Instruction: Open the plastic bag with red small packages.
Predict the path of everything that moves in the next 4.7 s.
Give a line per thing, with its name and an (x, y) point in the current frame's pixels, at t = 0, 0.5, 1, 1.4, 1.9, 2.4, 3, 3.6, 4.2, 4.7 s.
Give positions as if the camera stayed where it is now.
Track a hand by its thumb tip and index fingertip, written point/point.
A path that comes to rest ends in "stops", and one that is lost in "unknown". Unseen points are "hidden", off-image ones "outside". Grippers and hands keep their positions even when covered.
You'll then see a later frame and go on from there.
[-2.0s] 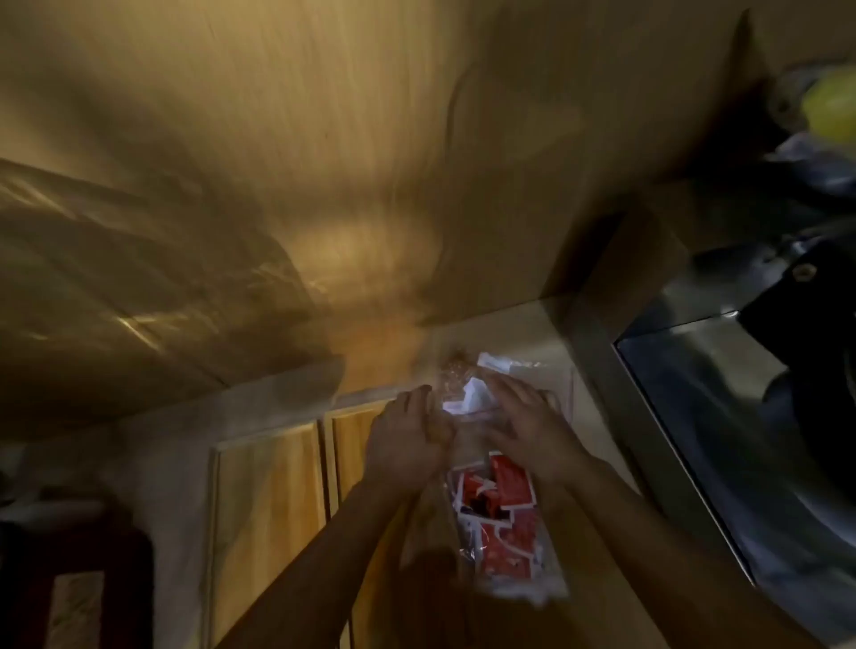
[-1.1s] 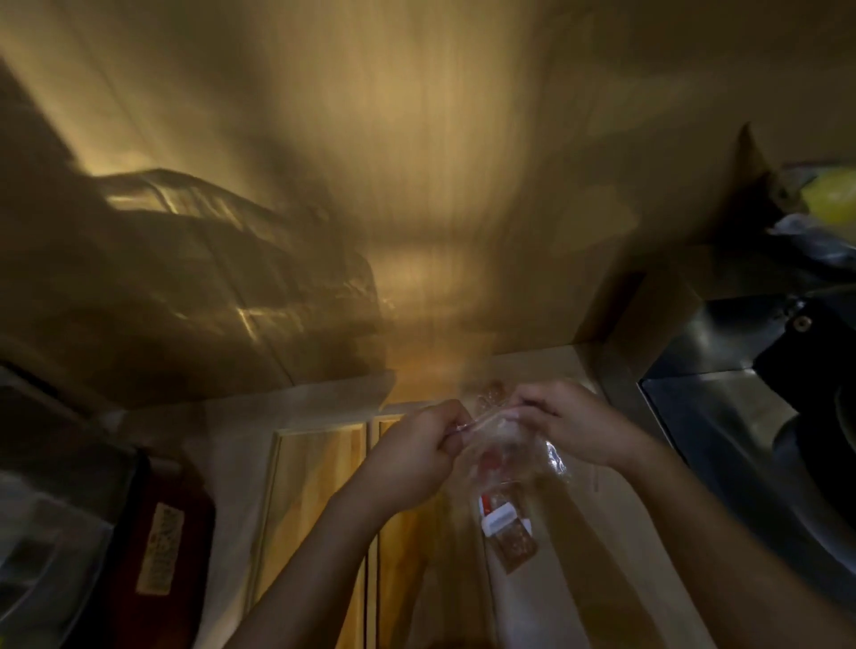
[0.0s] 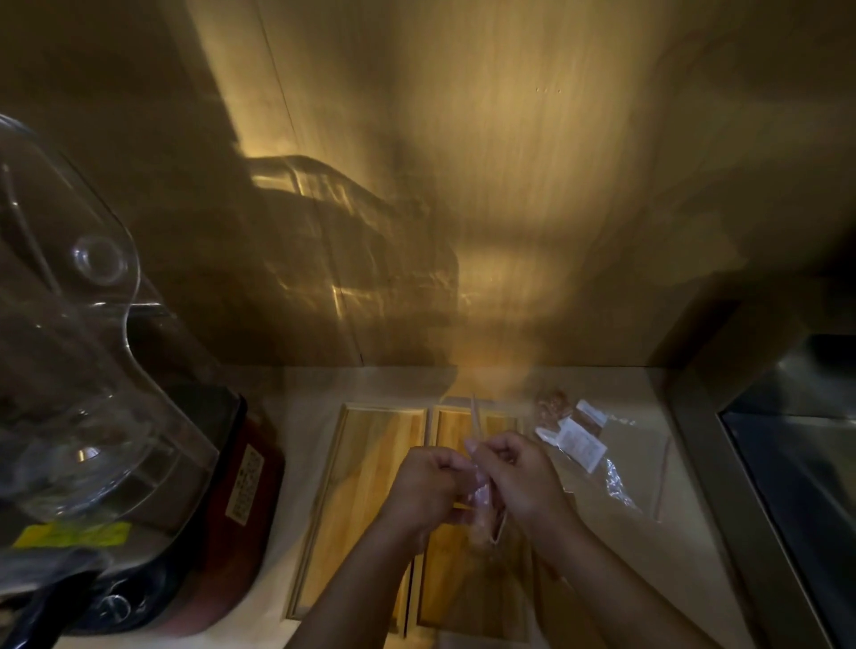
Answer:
clear zip bag: (481, 479) (474, 493) (470, 503) (471, 504) (477, 507) (468, 509) (457, 521) (458, 557) (452, 571) (454, 555)
bunch of red packets: (483, 498) hidden hidden hidden (484, 500) (474, 502) (467, 518) (456, 563) stops
left hand: (480, 474)/(485, 479) (470, 491)/(473, 480) (481, 485)/(469, 502) (481, 492)/(482, 512) (494, 509)/(483, 534) (477, 535)/(474, 553) (470, 553)/(458, 524) (438, 560)/(453, 527) (400, 532)/(395, 527) (379, 553)/(419, 526)
right hand: (463, 439)/(474, 460) (460, 471)/(462, 486) (461, 510)/(459, 511) (470, 518)/(476, 527) (484, 543)/(472, 546) (471, 538)/(471, 543) (460, 540)/(457, 519) (464, 538)/(459, 518) (497, 518)/(510, 552) (486, 554)/(469, 534)

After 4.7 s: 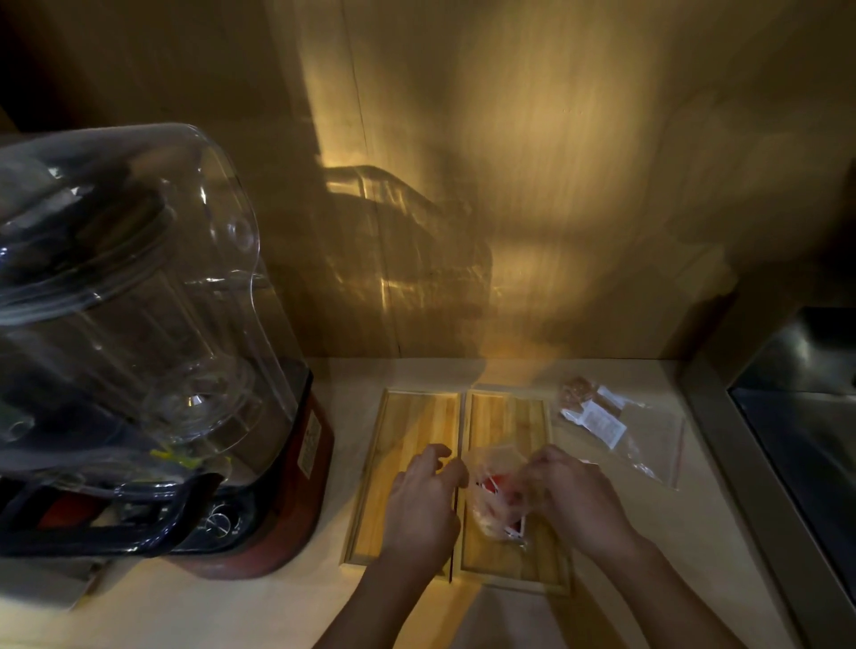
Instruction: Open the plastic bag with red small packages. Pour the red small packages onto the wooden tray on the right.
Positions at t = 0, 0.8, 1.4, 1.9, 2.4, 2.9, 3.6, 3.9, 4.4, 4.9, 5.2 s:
clear zip bag: (499, 491) (512, 476) (531, 516) (513, 484) (513, 486) (507, 476) (505, 472) (503, 461) (495, 477) (494, 489) (493, 466)
bunch of red packets: (499, 498) (500, 500) (520, 573) (514, 544) (513, 550) (505, 533) (504, 509) (501, 484) (499, 493) (496, 472) (496, 464)
left hand: (435, 489)/(467, 470) (477, 458)/(473, 462) (476, 463)/(475, 475) (468, 424)/(466, 410) (483, 517)/(479, 521) (475, 515)/(463, 512) (464, 512)/(463, 520) (458, 496)/(462, 508) (478, 511)/(482, 532) (464, 524)/(469, 533) (475, 477)/(477, 487)
right hand: (527, 489)/(511, 476) (527, 460)/(537, 427) (555, 482)/(579, 485) (551, 433)/(543, 422) (545, 519)/(543, 523) (550, 520)/(547, 530) (550, 528)/(543, 538) (551, 518)/(548, 519) (532, 509)/(524, 528) (533, 546)/(534, 547) (527, 490)/(534, 498)

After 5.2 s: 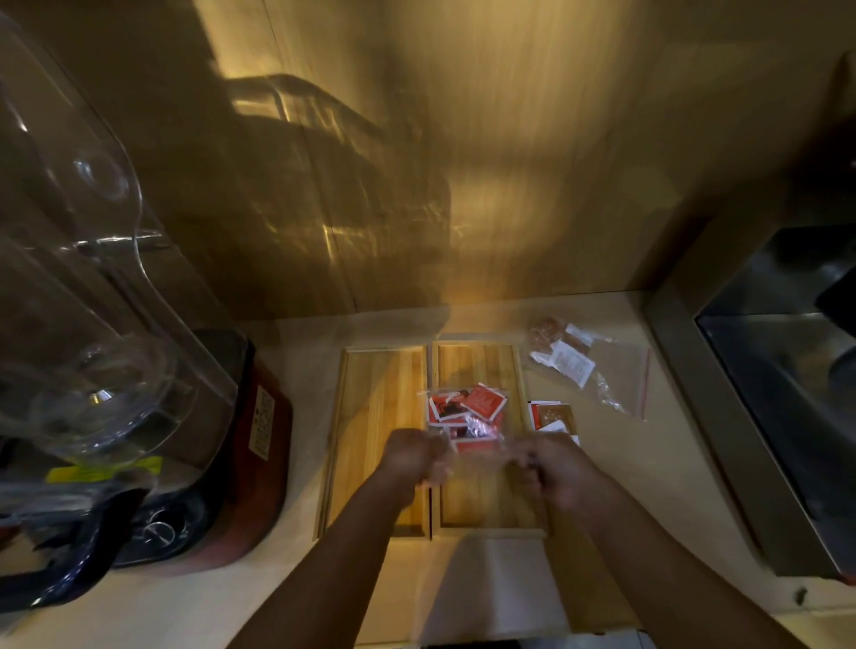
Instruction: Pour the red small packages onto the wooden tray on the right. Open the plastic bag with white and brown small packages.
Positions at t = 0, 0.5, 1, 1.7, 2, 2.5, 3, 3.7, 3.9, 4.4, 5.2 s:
clear zip bag: (468, 428) (473, 448) (498, 484) (610, 452) (625, 486) (619, 452) stops
clear zip bag: (591, 367) (591, 367) (591, 367) (591, 367) (591, 367) (591, 367) (590, 361) (543, 327) (487, 343) (392, 428) (365, 443)
bunch of white and brown packets: (562, 351) (562, 351) (562, 351) (562, 351) (562, 351) (562, 351) (568, 348) (530, 330) (480, 353) (390, 445) (355, 447)
left hand: (448, 436)/(451, 446) (441, 460)/(445, 457) (454, 479)/(459, 490) (555, 467)/(569, 459) (584, 498)/(577, 485) (553, 370)/(555, 380) (545, 343)/(530, 344) (499, 370)/(504, 364) (461, 392)/(463, 390) (384, 472)/(367, 469) (352, 423)/(367, 429)
right hand: (503, 443)/(511, 452) (524, 469)/(539, 470) (556, 491)/(565, 499) (662, 506)/(662, 502) (672, 531)/(660, 534) (656, 412)/(654, 417) (630, 384)/(629, 396) (581, 283)/(588, 289) (505, 283)/(521, 294) (390, 380)/(407, 393) (353, 364)/(355, 348)

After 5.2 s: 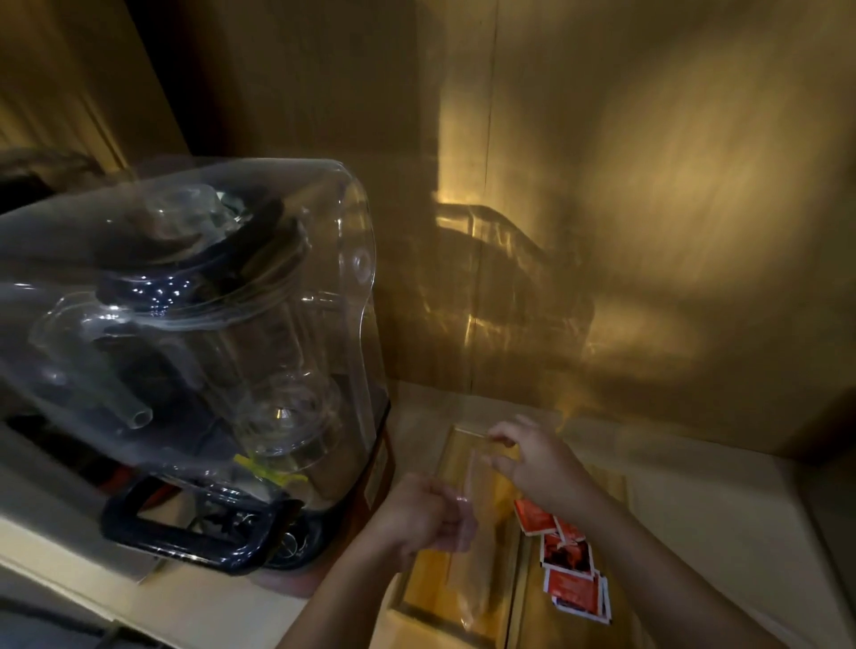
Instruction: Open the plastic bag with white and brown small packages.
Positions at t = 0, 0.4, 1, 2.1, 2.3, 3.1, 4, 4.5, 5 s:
clear zip bag: (472, 529) (477, 537) (490, 526) (474, 531) (480, 531) (466, 530) (469, 524) (479, 535) (490, 536)
bunch of white and brown packets: (461, 529) (476, 555) (489, 553) hidden hidden hidden hidden hidden (490, 558)
left hand: (466, 504)/(478, 515) (479, 482)/(474, 494) (495, 498)/(497, 511) (482, 546)/(482, 559) (481, 550)/(482, 569) (475, 546)/(478, 561) (462, 554)/(452, 567) (471, 564)/(467, 580) (477, 567)/(477, 527)
right hand: (478, 449)/(480, 433) (454, 493)/(466, 501) (492, 512)/(502, 520) (482, 548)/(502, 553) (485, 553)/(508, 562) (473, 551)/(479, 573) (470, 562)/(469, 575) (484, 557)/(485, 587) (505, 548)/(507, 533)

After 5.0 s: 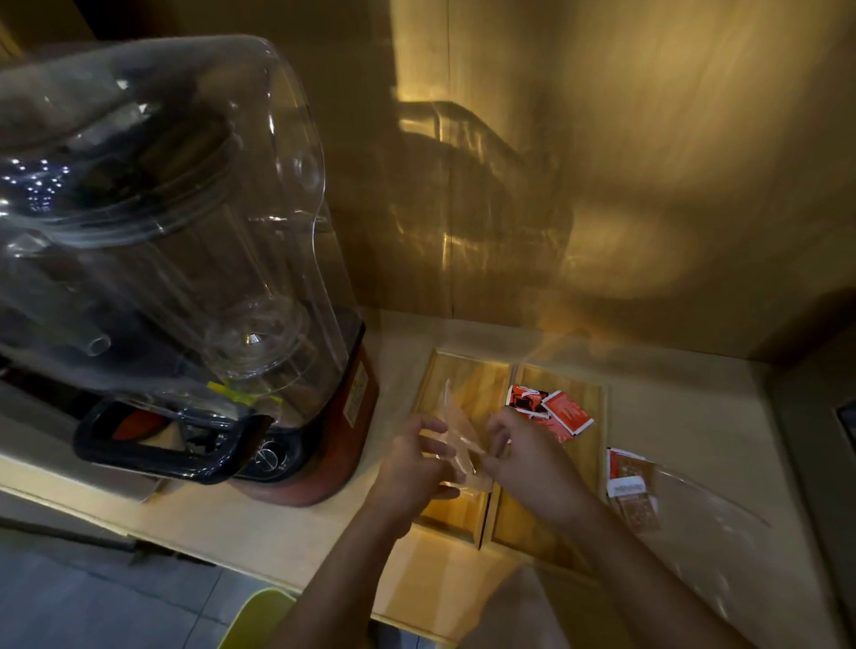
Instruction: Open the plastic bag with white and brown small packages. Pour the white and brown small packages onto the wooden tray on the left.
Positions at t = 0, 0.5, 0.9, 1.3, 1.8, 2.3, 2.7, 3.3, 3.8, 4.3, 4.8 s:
clear zip bag: (461, 442) (462, 448) (459, 457) (460, 451) (478, 439) (445, 444) (453, 459) (456, 433) (461, 444) (451, 447) (449, 470)
bunch of white and brown packets: (463, 462) (462, 464) (456, 458) (453, 452) (476, 455) (437, 465) (461, 497) (462, 480) (466, 484) (448, 451) (446, 438)
left hand: (451, 469)/(450, 435) (446, 423)/(446, 436) (437, 444)/(447, 406) (419, 411)/(413, 418) (512, 479)/(474, 457) (411, 417)/(407, 434) (418, 400)/(415, 418) (415, 396)/(387, 390) (444, 492)/(439, 494) (420, 479)/(417, 484) (415, 516)/(416, 520)
right hand: (476, 452)/(479, 439) (473, 410)/(480, 421) (471, 420)/(461, 410) (488, 385)/(496, 395) (498, 390)/(513, 415) (492, 397)/(489, 406) (487, 399)/(501, 410) (481, 398)/(491, 392) (492, 492)/(497, 500) (477, 484)/(480, 490) (473, 516)/(483, 523)

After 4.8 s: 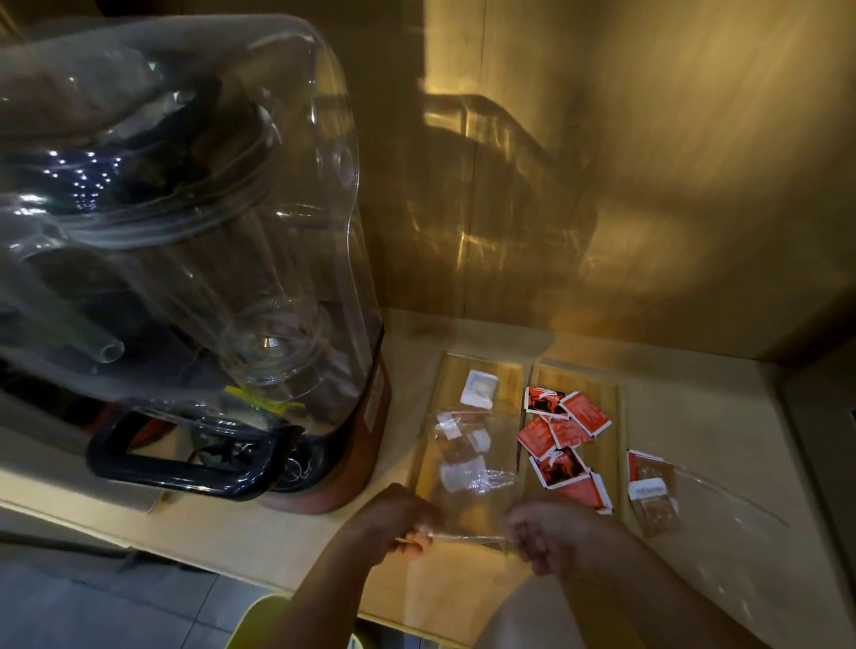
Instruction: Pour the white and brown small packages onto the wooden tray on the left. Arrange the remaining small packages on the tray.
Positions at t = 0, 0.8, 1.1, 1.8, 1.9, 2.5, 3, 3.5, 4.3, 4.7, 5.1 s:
clear zip bag: (472, 475) (467, 508) (481, 495) (635, 477) (691, 486) (795, 570) (828, 577) (808, 545) stops
brown packet with white label: (654, 507) (654, 507) (654, 507) (654, 507) (654, 507) (654, 507) (654, 507) (654, 507) (637, 477) (492, 479) (460, 457)
brown packet with white label: (651, 470) (651, 470) (651, 470) (651, 470) (651, 470) (651, 470) (651, 470) (651, 470) (698, 442) (568, 483) (495, 427)
left hand: (441, 524)/(443, 528) (437, 517)/(437, 526) (439, 477)/(438, 497) (557, 481)/(569, 481) (595, 493)/(614, 495) (703, 566)/(698, 559) (724, 551)/(715, 556) (672, 515)/(634, 475) (617, 461)/(615, 477) (478, 477)/(482, 484) (456, 468)/(440, 458)
right hand: (500, 523)/(515, 531) (510, 521)/(515, 527) (522, 492)/(530, 503) (662, 505)/(669, 513) (710, 518)/(720, 527) (789, 613)/(790, 613) (824, 588)/(834, 572) (681, 468)/(677, 460) (715, 443)/(730, 453) (588, 478)/(599, 479) (526, 436)/(529, 446)

